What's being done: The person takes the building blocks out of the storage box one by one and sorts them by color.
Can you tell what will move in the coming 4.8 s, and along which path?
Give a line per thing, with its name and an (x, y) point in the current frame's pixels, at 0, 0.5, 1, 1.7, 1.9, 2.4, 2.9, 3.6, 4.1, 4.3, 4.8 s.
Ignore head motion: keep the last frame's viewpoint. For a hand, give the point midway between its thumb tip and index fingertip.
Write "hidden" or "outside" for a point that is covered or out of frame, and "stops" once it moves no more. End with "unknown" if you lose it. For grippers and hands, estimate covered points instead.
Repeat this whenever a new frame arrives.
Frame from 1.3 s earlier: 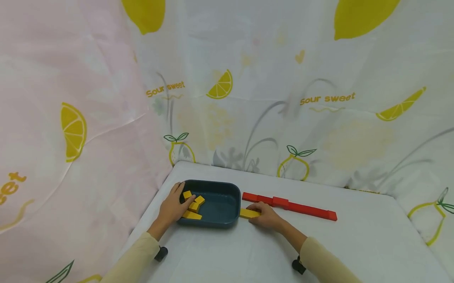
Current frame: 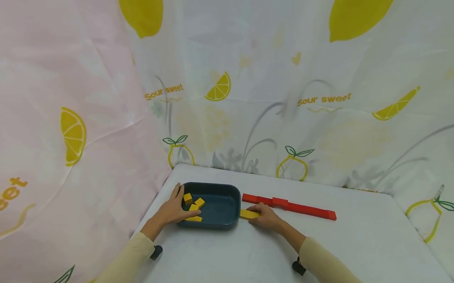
right hand: (243, 217) (243, 217) (245, 202) (216, 201) (208, 201) (200, 205) (192, 215) stops

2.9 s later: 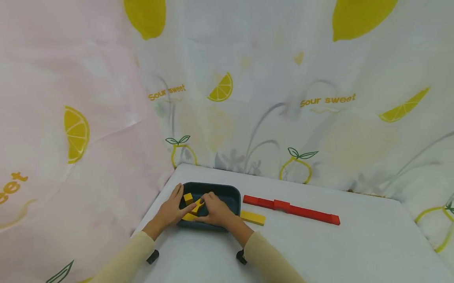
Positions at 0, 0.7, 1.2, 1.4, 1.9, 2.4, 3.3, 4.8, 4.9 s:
long yellow block: (189, 218) (192, 216) (192, 216) (192, 216) (193, 216) (194, 214) (209, 206) (263, 212) (267, 213)
right hand: (192, 215) (192, 218) (192, 219) (191, 217) (191, 218) (192, 216) (208, 209) (259, 215) (263, 217)

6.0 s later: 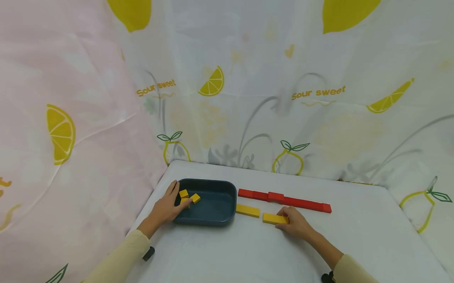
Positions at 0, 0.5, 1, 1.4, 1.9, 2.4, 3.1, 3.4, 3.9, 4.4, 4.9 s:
right hand: (273, 222) (272, 220) (270, 219) (269, 218) (269, 218) (267, 216) (267, 217) (267, 217) (268, 217) (266, 215) (248, 216)

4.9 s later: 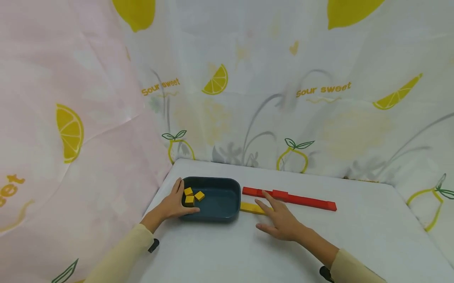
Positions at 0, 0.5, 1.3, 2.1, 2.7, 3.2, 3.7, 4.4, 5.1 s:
right hand: (252, 214) (229, 206) (200, 198) (191, 197) (184, 201) (183, 203) (183, 202) (184, 196) (187, 197)

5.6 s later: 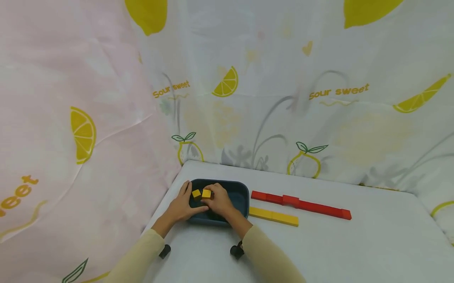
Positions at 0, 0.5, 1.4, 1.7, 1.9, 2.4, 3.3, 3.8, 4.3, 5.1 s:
small yellow cube: (206, 194) (209, 197) (223, 202) (233, 203) (242, 206) (267, 213) (301, 216) (305, 220) stops
right hand: (198, 196) (201, 200) (215, 205) (224, 206) (233, 209) (257, 215) (292, 219) (296, 222) stops

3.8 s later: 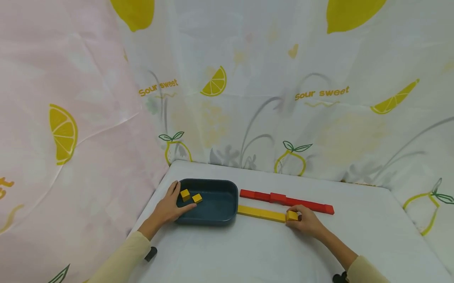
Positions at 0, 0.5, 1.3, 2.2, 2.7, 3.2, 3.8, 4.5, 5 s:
right hand: (283, 219) (283, 221) (283, 221) (282, 222) (281, 221) (284, 220) (279, 214) (256, 206) (230, 208)

